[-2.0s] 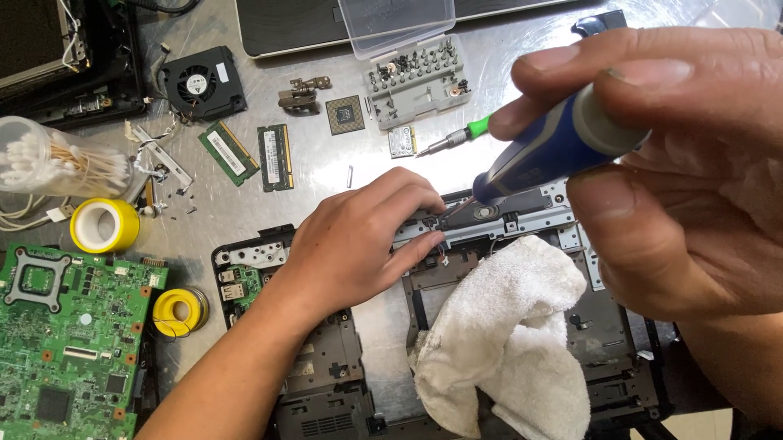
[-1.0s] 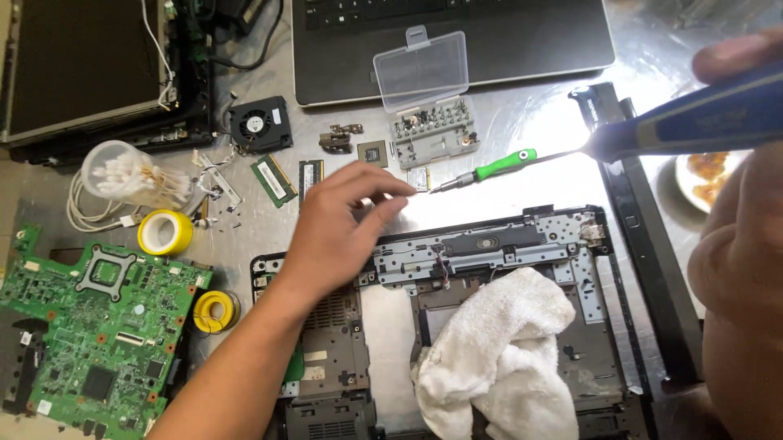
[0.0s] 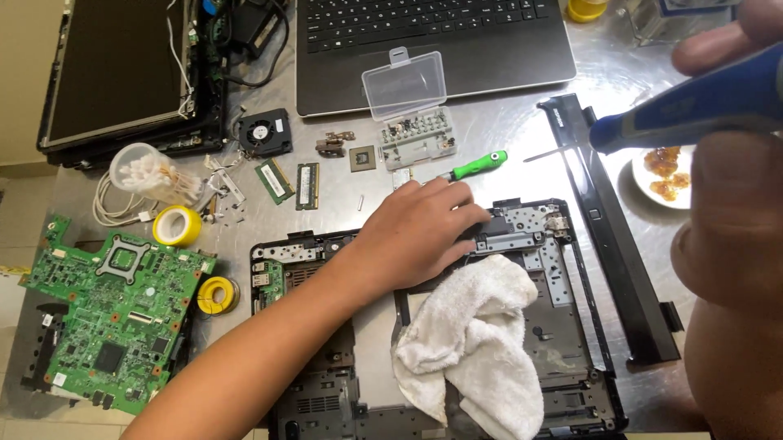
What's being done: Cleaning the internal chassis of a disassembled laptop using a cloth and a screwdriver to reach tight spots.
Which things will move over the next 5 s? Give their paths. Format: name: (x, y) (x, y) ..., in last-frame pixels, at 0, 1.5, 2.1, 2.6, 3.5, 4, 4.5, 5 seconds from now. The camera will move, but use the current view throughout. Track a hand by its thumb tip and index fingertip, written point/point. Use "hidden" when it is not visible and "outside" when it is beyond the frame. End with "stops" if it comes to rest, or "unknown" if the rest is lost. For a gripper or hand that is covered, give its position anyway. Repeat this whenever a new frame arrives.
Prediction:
blue-handled screwdriver: (673, 112) (622, 261) (620, 263) (641, 269) (606, 260) (597, 264) (594, 270) (616, 290)
stained white cloth: (471, 342) (489, 345) (512, 316) (520, 327) (530, 340) (532, 355) (528, 356) (539, 362)
black laptop speaker module: (487, 227) (375, 234) (373, 245) (379, 240) stops
left hand: (472, 249)/(483, 220) (382, 246)/(383, 226) (388, 259)/(392, 237) (387, 256)/(389, 230) stops
right hand: (733, 111)/(730, 30) (477, 314)/(486, 308) (479, 249)/(470, 229) (501, 263)/(474, 222) (466, 258)/(442, 226) (467, 254)/(430, 218) (470, 269)/(431, 228) (478, 272)/(460, 215)

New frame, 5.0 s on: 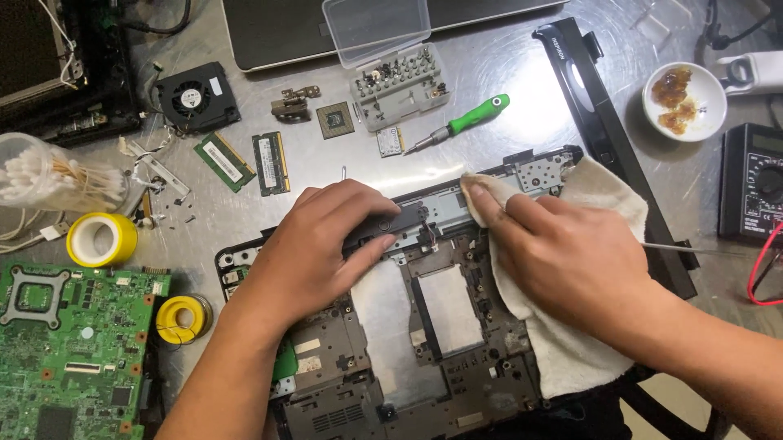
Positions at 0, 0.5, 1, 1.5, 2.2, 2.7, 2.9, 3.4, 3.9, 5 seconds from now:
blue-handled screwdriver: (663, 247) (686, 254) (697, 249) (686, 210) (683, 205) hidden hidden hidden (716, 263) hidden
stained white cloth: (569, 328) (568, 323) (573, 318) (571, 313) (569, 309) (571, 303) (575, 293) (570, 309) (570, 312) (609, 271)
left hand: (394, 241)/(395, 213) (395, 240)/(396, 213) (395, 240)/(396, 213) (395, 242)/(395, 214) (395, 242)/(395, 214) (395, 240)/(396, 213) (394, 241)/(397, 212) (395, 240)/(397, 214) (395, 239)/(398, 218) (395, 233)/(398, 196)
right hand: (495, 242)/(469, 180) (534, 249)/(490, 199) (531, 251)/(488, 215) (546, 244)/(470, 215) (541, 247)/(469, 218) (569, 246)/(513, 210) (585, 240)/(553, 197) (562, 245)/(532, 202) (537, 243)/(501, 198) (710, 199)/(673, 169)

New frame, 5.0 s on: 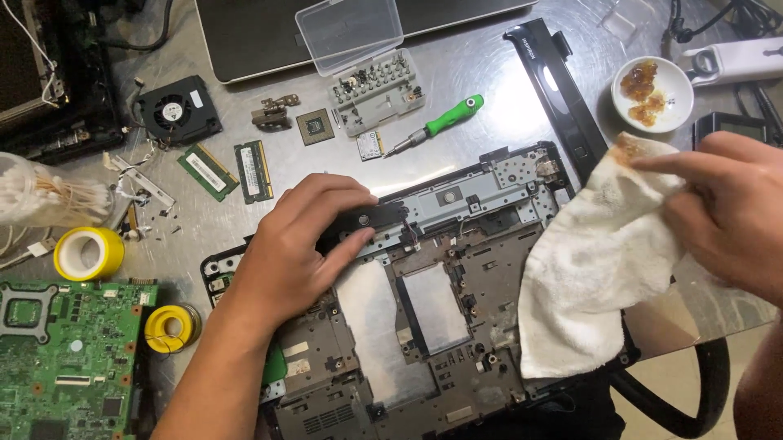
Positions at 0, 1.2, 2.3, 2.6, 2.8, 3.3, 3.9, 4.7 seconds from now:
blue-handled screwdriver: hidden (602, 161) (592, 162) (588, 164) (584, 157) (573, 147) (572, 148) (559, 145)
stained white cloth: (590, 263) (569, 299) stops
black laptop speaker module: (362, 220) (439, 191) (435, 197) (433, 198) (435, 192) (427, 189) (426, 187) (433, 198)
left hand: (373, 234)/(373, 198) (396, 250)/(410, 210) (393, 249)/(415, 220) (394, 252)/(401, 213) (392, 252)/(397, 219) (389, 249)/(392, 220) (391, 253)/(403, 222) (386, 263)/(403, 229)
right hand: (676, 188)/(641, 161) (458, 195)/(452, 183) (449, 201)/(446, 181) (446, 208)/(446, 184) (445, 200)/(449, 175) (442, 197)/(433, 175) (445, 195)/(432, 179) (441, 218)/(432, 200)

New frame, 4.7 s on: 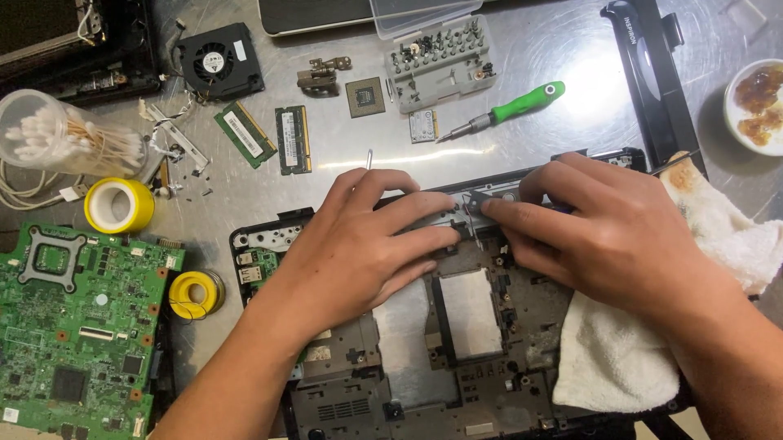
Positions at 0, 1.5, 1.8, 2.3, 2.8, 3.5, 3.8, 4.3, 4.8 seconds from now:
blue-handled screwdriver: (667, 165) (667, 153) (670, 151) (678, 146) (688, 138) (674, 142) (668, 148) (665, 157) hidden
black laptop speaker module: (492, 203) (483, 200) (482, 200) (486, 199) (490, 199) (491, 200) (491, 201) (493, 202) (507, 197)
left hand: (427, 266)/(453, 233) (428, 250)/(443, 220) (434, 247)/(447, 214) (431, 249)/(447, 225) (431, 254)/(454, 219) (437, 251)/(454, 217) (436, 252)/(457, 215) (438, 252)/(459, 215) (439, 253)/(464, 220)
right hand: (498, 226)/(491, 206) (510, 202)/(479, 197) (517, 194)/(483, 194) (523, 192)/(496, 195) (532, 185)/(510, 195) (523, 199)/(500, 198) (521, 203)/(497, 200) (517, 221)/(499, 212) (572, 180)/(528, 186)

